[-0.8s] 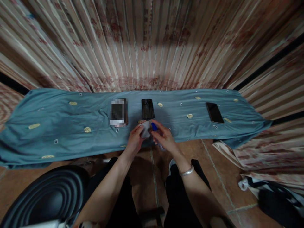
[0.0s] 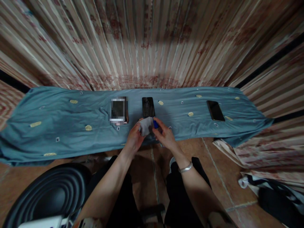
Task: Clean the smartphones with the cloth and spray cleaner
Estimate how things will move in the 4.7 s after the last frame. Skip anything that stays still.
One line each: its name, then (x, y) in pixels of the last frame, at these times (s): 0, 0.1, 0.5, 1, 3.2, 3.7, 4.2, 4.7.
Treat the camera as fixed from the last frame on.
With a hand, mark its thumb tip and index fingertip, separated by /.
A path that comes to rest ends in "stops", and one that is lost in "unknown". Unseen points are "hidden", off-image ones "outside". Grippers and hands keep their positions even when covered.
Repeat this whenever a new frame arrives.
small grey cleaning cloth: (146, 126) (147, 127) (146, 127) (146, 128) (161, 123) (167, 123) (160, 130) (155, 121)
clear spray bottle with blue top: (159, 132) (165, 126) (174, 120) (177, 120) stops
white smartphone: (118, 110) (118, 110) (118, 110) (118, 110) (149, 122) (154, 128) (148, 140) (142, 140)
left hand: (140, 123)/(143, 120) (140, 123)/(143, 119) (139, 124)/(142, 120) (139, 122)/(143, 120) (150, 134)/(140, 116) (150, 134)/(139, 121) (138, 133)/(147, 130) (135, 136)/(145, 134)
right hand: (154, 129)/(153, 118) (162, 127)/(163, 114) (173, 121)/(176, 110) (149, 124)/(144, 126) (158, 117)/(157, 120) (161, 119)/(161, 122) (154, 129)/(154, 131) (153, 123)/(150, 122)

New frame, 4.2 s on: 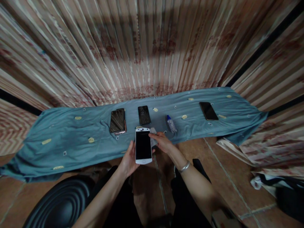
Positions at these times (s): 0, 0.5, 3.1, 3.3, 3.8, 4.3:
small grey cleaning cloth: (153, 136) (150, 128) (139, 135) stops
right hand: (147, 135)/(149, 137) (148, 129)/(146, 129) (139, 142)/(139, 128) (141, 139)/(140, 128) (144, 136)/(142, 129) (143, 138)/(141, 131)

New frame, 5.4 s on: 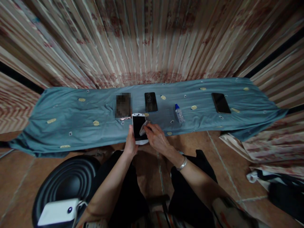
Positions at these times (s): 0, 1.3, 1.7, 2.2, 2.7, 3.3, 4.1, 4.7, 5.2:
small grey cleaning cloth: (143, 129) (147, 125) (144, 128) (143, 132) (145, 127) (150, 119) (150, 121) (143, 126) (148, 120)
white smartphone: (140, 129) (150, 129) (145, 127) (143, 127) (146, 127) (151, 131) (150, 132) (146, 128) (149, 131)
left hand: (131, 123)/(142, 123) (141, 123)/(151, 121) (133, 122)/(147, 122) (128, 121)/(144, 120) (132, 122)/(148, 122) (143, 125)/(153, 121) (143, 124)/(153, 121) (135, 122)/(148, 122) (141, 123)/(151, 120)
right hand: (147, 132)/(142, 127) (150, 131)/(143, 123) (145, 139)/(138, 132) (145, 142)/(138, 136) (147, 139)/(140, 130) (156, 128)/(147, 118) (156, 129)/(148, 119) (148, 138)/(140, 130) (152, 132)/(145, 120)

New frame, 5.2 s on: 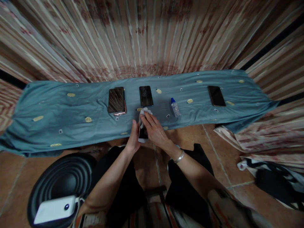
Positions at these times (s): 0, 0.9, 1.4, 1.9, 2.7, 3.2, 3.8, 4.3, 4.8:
small grey cleaning cloth: (143, 115) (147, 116) (147, 116) (146, 119) (142, 132) (142, 132) (139, 129) (141, 131) (143, 131)
white smartphone: (143, 127) (144, 126) (145, 127) (141, 124) (136, 120) (138, 120) (141, 121) (138, 121) (136, 121)
left hand: (135, 118)/(145, 115) (137, 118)/(147, 115) (138, 119)/(148, 118) (133, 118)/(143, 117) (126, 114)/(136, 116) (128, 114)/(138, 113) (131, 115)/(142, 114) (125, 115)/(140, 112) (122, 115)/(139, 112)
right hand: (147, 127)/(140, 115) (153, 120)/(146, 110) (153, 120)/(146, 109) (151, 121)/(145, 113) (147, 132)/(139, 126) (145, 136)/(138, 131) (141, 137)/(134, 133) (144, 134)/(137, 130) (146, 133)/(139, 129)

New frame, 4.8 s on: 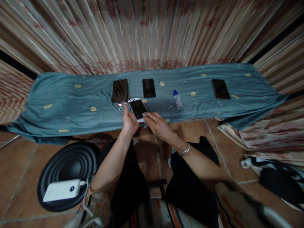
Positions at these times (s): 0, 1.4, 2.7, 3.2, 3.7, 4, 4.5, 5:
small grey cleaning cloth: (145, 120) (149, 121) (154, 112) (151, 111) (148, 121) (148, 120) (148, 114) (149, 113)
white smartphone: (139, 110) (140, 110) (148, 115) (148, 117) (148, 117) (147, 119) stops
left hand: (125, 103)/(142, 102) (126, 103)/(142, 103) (155, 120)/(143, 106) (154, 116)/(151, 111) (149, 112)/(153, 115) (147, 111)/(151, 115) (142, 109)/(151, 113) (141, 110)/(153, 114)
right hand: (147, 122)/(141, 118) (148, 116)/(146, 111) (153, 106)/(154, 106) (152, 109)/(148, 104) (152, 114)/(146, 102) stops

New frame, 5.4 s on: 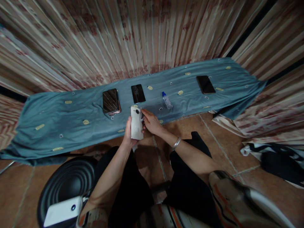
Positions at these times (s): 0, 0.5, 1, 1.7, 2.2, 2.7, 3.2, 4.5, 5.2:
small grey cleaning cloth: (142, 118) (141, 117) (142, 117) (141, 119) (140, 122) (139, 122) (141, 118) (137, 122) (136, 120)
left hand: (130, 116)/(142, 116) (135, 116)/(143, 116) (133, 117)/(142, 115) (128, 115)/(138, 114) (127, 115)/(136, 112) (125, 115)/(135, 113) (128, 116)/(138, 114) stops
right hand: (144, 117)/(138, 110) (143, 116)/(137, 109) (144, 117)/(137, 109) (143, 120)/(135, 112) (142, 122)/(134, 114) (141, 122)/(134, 114) (143, 119)/(136, 111) (140, 126)/(132, 117) (139, 126)/(131, 117)

